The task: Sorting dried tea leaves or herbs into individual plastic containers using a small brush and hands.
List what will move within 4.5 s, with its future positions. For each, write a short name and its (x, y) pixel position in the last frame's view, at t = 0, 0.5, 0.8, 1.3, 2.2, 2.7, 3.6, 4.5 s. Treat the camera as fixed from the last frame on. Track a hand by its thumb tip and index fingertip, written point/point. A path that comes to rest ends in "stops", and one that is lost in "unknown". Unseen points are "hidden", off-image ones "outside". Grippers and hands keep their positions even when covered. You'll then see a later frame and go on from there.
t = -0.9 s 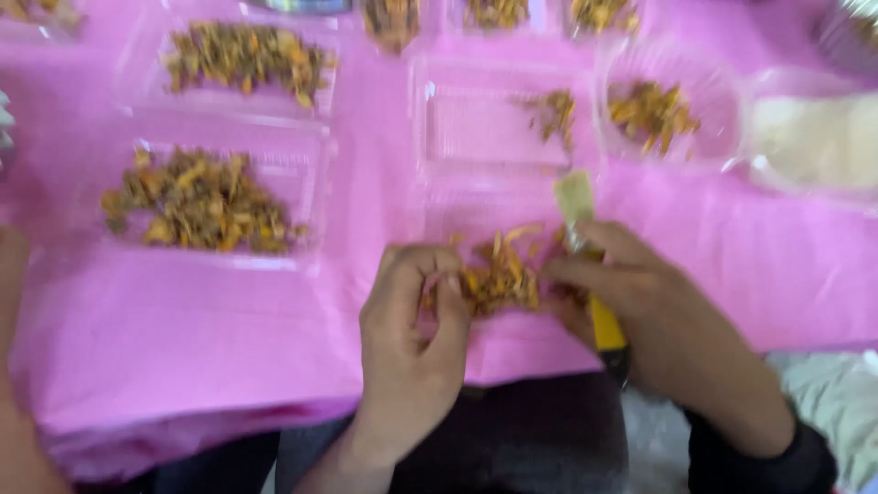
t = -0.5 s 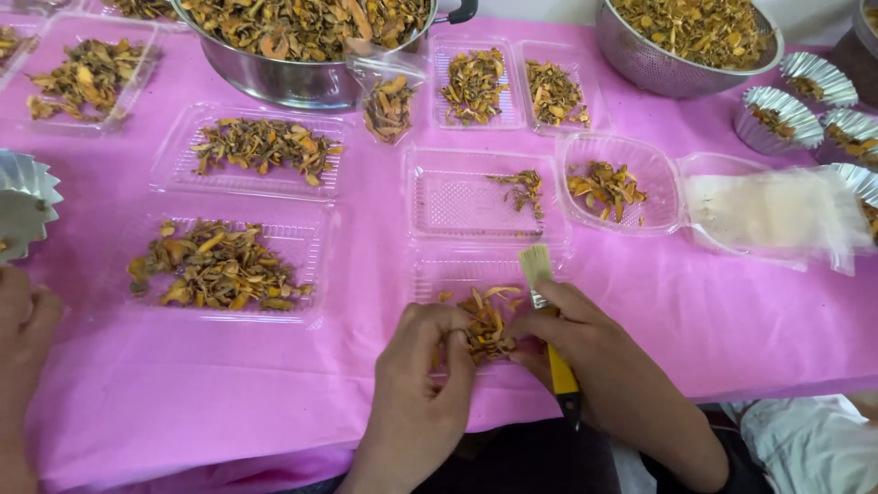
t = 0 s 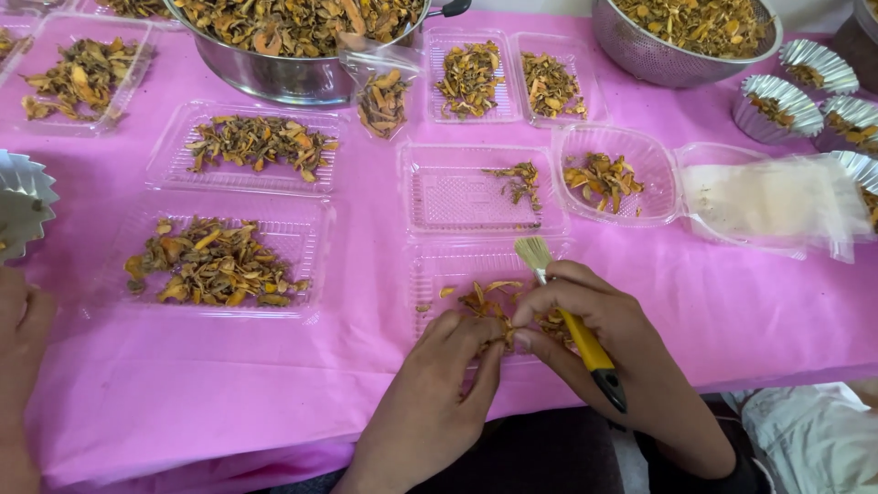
yellow-handled brush: (573, 324) (573, 330) (559, 406) (569, 411) (554, 347) (531, 350) (554, 417) (623, 316)
small dried herb piece: (509, 333) (482, 329) (478, 326) (473, 321) (474, 327) (475, 331) hidden (556, 281)
left hand: (500, 354)/(510, 347) (474, 358)/(472, 364) (473, 344)/(468, 354) (473, 340)/(470, 348) (470, 347)/(473, 359) (471, 347)/(473, 349) (468, 343)/(467, 342) (445, 327)/(457, 322)
right hand: (517, 337)/(516, 331) (532, 323)/(525, 312) (564, 419)/(536, 369) (573, 436)/(541, 374) (507, 338)/(504, 330) (495, 333)/(490, 322) (560, 445)/(533, 380) (564, 284)/(563, 291)

